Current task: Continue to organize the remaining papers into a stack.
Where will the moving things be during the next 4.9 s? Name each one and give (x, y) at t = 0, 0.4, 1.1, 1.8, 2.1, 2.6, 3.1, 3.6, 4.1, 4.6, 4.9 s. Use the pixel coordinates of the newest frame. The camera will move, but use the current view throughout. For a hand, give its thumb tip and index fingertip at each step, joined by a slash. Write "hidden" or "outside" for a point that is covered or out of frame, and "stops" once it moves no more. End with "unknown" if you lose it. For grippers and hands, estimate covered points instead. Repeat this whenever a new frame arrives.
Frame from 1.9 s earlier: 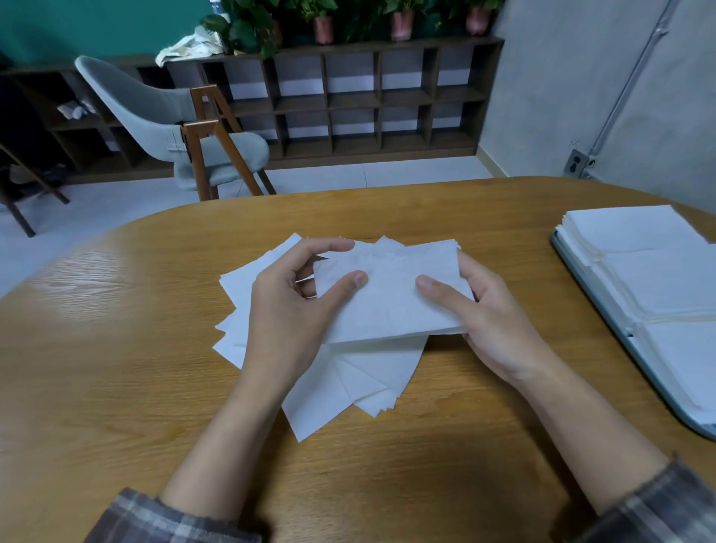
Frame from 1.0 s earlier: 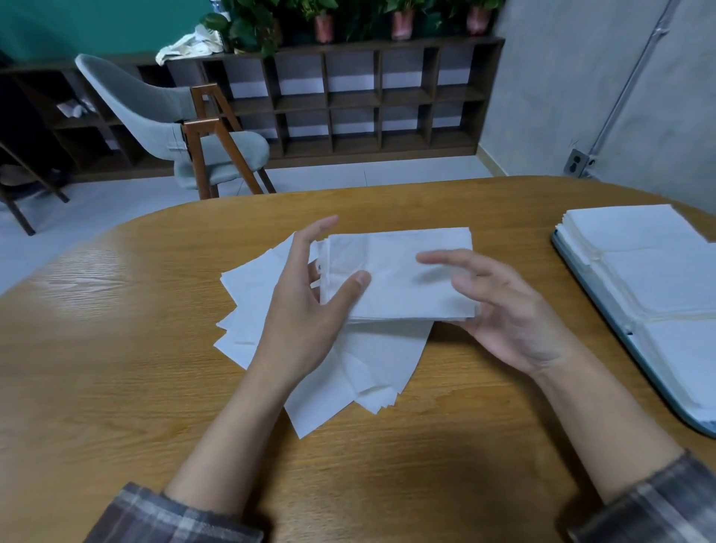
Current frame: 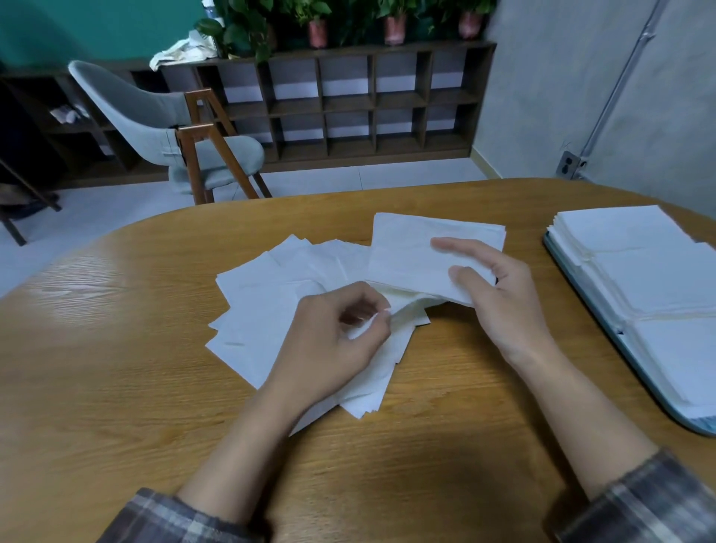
stack of white paper napkins: (434, 257) (433, 245) (391, 293) (392, 280) (399, 284) (435, 264) (420, 269) (446, 280) (390, 301) (394, 287) (390, 285)
white paper napkin: (383, 325) (382, 309) (387, 292) hidden hidden hidden hidden hidden hidden hidden hidden
white paper napkin: hidden (381, 385) (381, 385) (381, 385) (381, 385) (379, 379) (381, 352) (378, 300) (381, 310) hidden hidden
left hand: (382, 315)/(388, 322) (349, 286)/(356, 291) (366, 282)/(352, 254) (367, 276)/(337, 232) (371, 281)/(341, 228) (390, 347)/(389, 285) (396, 309)/(388, 247) (362, 279)/(340, 233) (364, 279)/(343, 234) (364, 275)/(336, 233) (358, 274)/(336, 232)
right hand: (455, 270)/(433, 242) (453, 262)/(429, 245) (412, 281)/(407, 234) (425, 274)/(447, 198) (418, 292)/(408, 259) (447, 270)/(436, 246) (401, 305)/(400, 289) (423, 283)/(413, 256) (410, 285)/(392, 254) (424, 267)/(448, 197) (417, 293)/(405, 272)

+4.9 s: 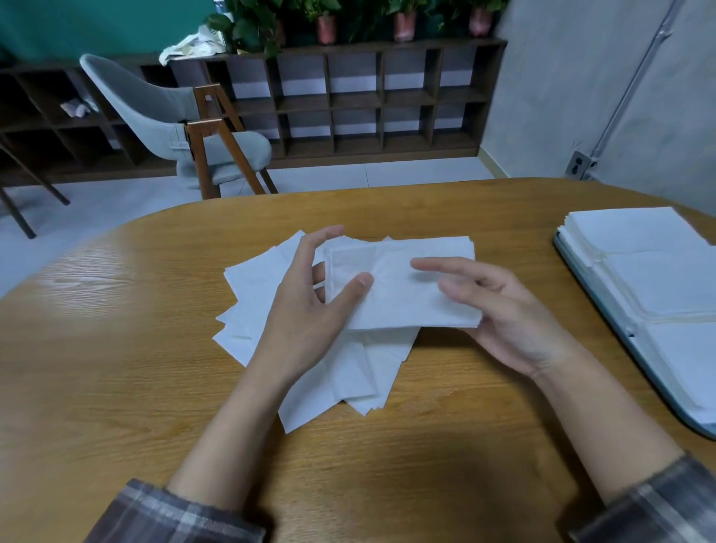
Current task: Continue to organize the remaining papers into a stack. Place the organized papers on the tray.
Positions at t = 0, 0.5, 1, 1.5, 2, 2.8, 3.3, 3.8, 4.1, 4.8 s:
stack of white paper napkins: (401, 282) (428, 275) (425, 275) (414, 261) (396, 295) (410, 281) (397, 303) (403, 305) (400, 306) (556, 316)
white paper napkin: (313, 386) (312, 376) (307, 374) (380, 315) (386, 300) hidden hidden hidden hidden hidden
left hand: (368, 270)/(347, 228) (327, 299)/(334, 291) (325, 337)/(331, 337) (358, 283)/(361, 271) (366, 276)/(359, 257) (359, 246)/(338, 223) (367, 276)/(369, 237) (380, 303)/(393, 255) (391, 303)/(401, 274) (544, 329)/(558, 286)
right hand: (428, 291)/(415, 269) (439, 279)/(429, 262) (435, 280)/(425, 263) (417, 280)/(400, 281) (409, 290)/(409, 234) (440, 268)/(455, 200) (412, 309)/(400, 268) (415, 314)/(407, 276) (415, 314)/(407, 276) (599, 325)/(602, 270)

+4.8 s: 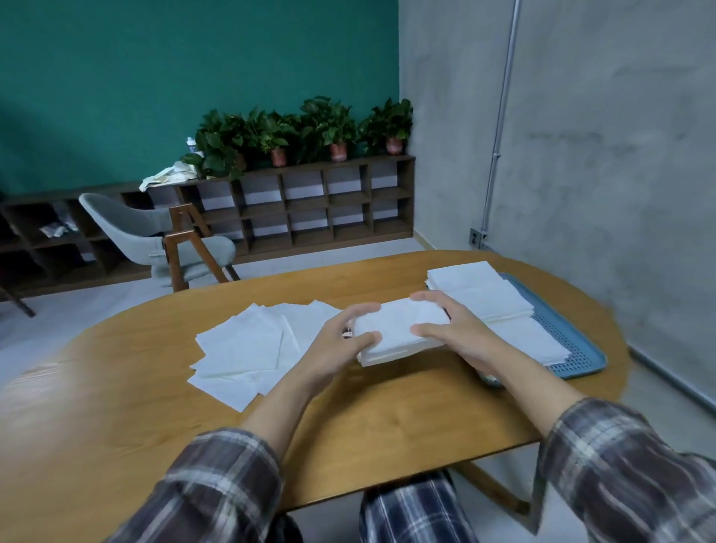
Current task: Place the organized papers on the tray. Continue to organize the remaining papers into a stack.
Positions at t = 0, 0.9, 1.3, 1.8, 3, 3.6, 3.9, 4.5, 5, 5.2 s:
stack of white paper napkins: (398, 328) (516, 332) (515, 327) (506, 338) (458, 326) stops
thin stack of white paper napkins: hidden hidden hidden hidden (306, 330) (301, 328) (299, 323) (328, 314) stops
left hand: (379, 331)/(383, 307) (500, 339)/(489, 322) (500, 323)/(488, 303) (508, 338)/(482, 307) (282, 349)/(291, 327) (279, 333)/(282, 314) (280, 317)/(271, 294) (313, 353)/(301, 335) (309, 352)/(309, 357) (315, 362)/(320, 358)
right hand: (410, 326)/(409, 297) (526, 332)/(529, 302) (520, 319)/(520, 286) (499, 323)/(492, 298) (316, 338)/(315, 314) (316, 335)/(304, 311) (308, 324)/(318, 287) (336, 311)/(329, 301) (348, 309)/(327, 302) (341, 313)/(327, 304)

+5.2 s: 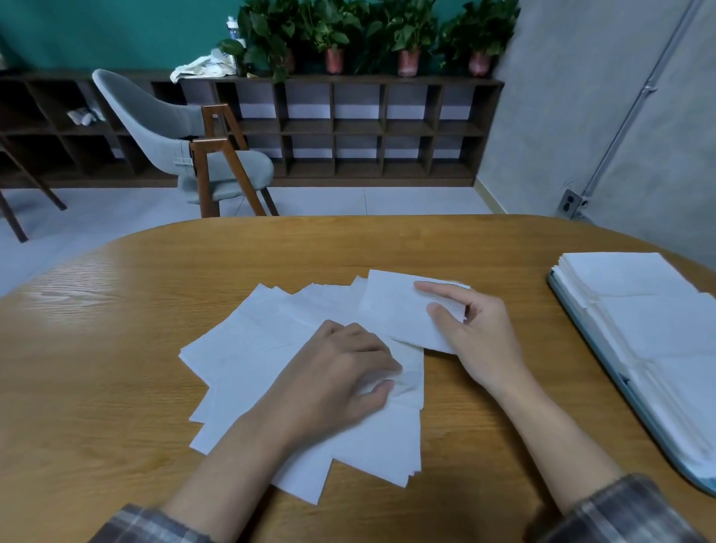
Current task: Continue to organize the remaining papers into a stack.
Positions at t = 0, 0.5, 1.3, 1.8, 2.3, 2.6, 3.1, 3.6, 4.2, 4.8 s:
thin stack of white paper napkins: (414, 310) (406, 296) (420, 324) (405, 293) (394, 326) (392, 332) (396, 333) (407, 321) (417, 313) (422, 303)
white paper napkin: (397, 375) (373, 340) (359, 335) (358, 348) (386, 334) (389, 336) (394, 338) hidden hidden hidden
white paper napkin: hidden hidden hidden hidden (386, 388) (386, 388) (386, 388) (386, 388) (395, 370) (393, 369)
left hand: (393, 382)/(400, 374) (368, 328)/(372, 337) (384, 329)/(373, 316) (332, 306)/(322, 302) (359, 308)/(355, 316) (362, 311)/(358, 320) (357, 304)/(346, 326) (369, 325)/(364, 295) (404, 404)/(407, 386) (381, 369)/(392, 359)
right hand: (435, 304)/(417, 287) (426, 317)/(412, 278) (390, 335)/(391, 330) (409, 319)/(409, 287) (409, 304)/(407, 302) (404, 303)/(407, 305) (411, 302)/(412, 308) (427, 303)/(413, 295) (433, 301)/(419, 289) (446, 299)/(421, 284)

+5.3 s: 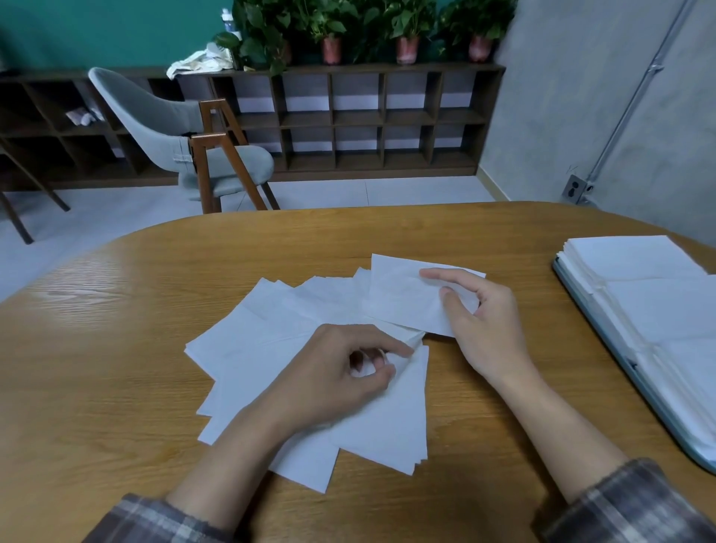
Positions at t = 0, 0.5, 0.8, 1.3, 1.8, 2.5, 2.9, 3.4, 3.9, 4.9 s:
thin stack of white paper napkins: (423, 296) (423, 296) (415, 294) (415, 287) (403, 313) (393, 330) (385, 331) (420, 305) (420, 299) (398, 310)
white paper napkin: (392, 349) (395, 354) (391, 348) (398, 337) (390, 332) (389, 331) (383, 327) hidden hidden hidden
white paper napkin: hidden hidden hidden (392, 385) (392, 385) (392, 385) (392, 385) (405, 362) (406, 358) (384, 315)
left hand: (385, 362)/(408, 354) (394, 355)/(407, 340) (400, 363)/(403, 359) (373, 330)/(361, 325) (362, 302)/(353, 281) (365, 301)/(361, 294) (360, 300)/(351, 299) (410, 390)/(403, 372) (418, 385)/(416, 382) (360, 301)/(339, 268)
right hand: (449, 289)/(422, 275) (449, 289)/(422, 276) (442, 290)/(416, 273) (433, 276)/(411, 272) (411, 300)/(405, 302) (414, 298)/(399, 304) (401, 311)/(400, 261) (444, 305)/(424, 296) (443, 295)/(422, 283) (414, 298)/(405, 298)

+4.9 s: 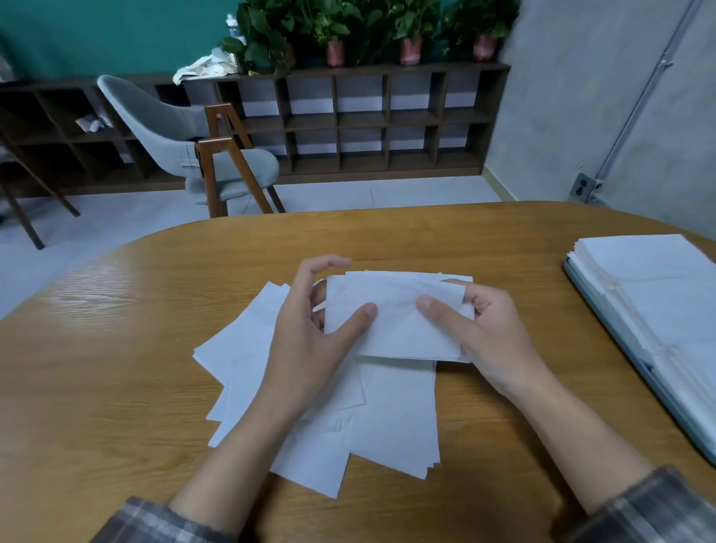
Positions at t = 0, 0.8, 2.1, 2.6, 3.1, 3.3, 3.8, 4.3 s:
thin stack of white paper napkins: (407, 313) (403, 316) (435, 293) (410, 320) (394, 330) (405, 326) (426, 303) (421, 304)
white paper napkin: (394, 412) (394, 412) (387, 366) (397, 330) (395, 335) hidden hidden hidden
white paper napkin: hidden hidden (394, 419) (394, 419) (394, 419) (394, 419) (394, 419) (401, 399)
left hand: (370, 304)/(348, 272) (373, 306)/(351, 260) (377, 323)/(382, 340) (336, 263)/(366, 284) (374, 305)/(359, 280) (369, 298)/(349, 269) (416, 359)/(398, 336) (427, 392)/(417, 391)
right hand: (424, 301)/(415, 301) (424, 306)/(412, 300) (461, 292)/(436, 278) (425, 302)/(417, 304) (407, 316)/(414, 257) (418, 312)/(429, 252) (440, 301)/(427, 284) (445, 301)/(421, 285)

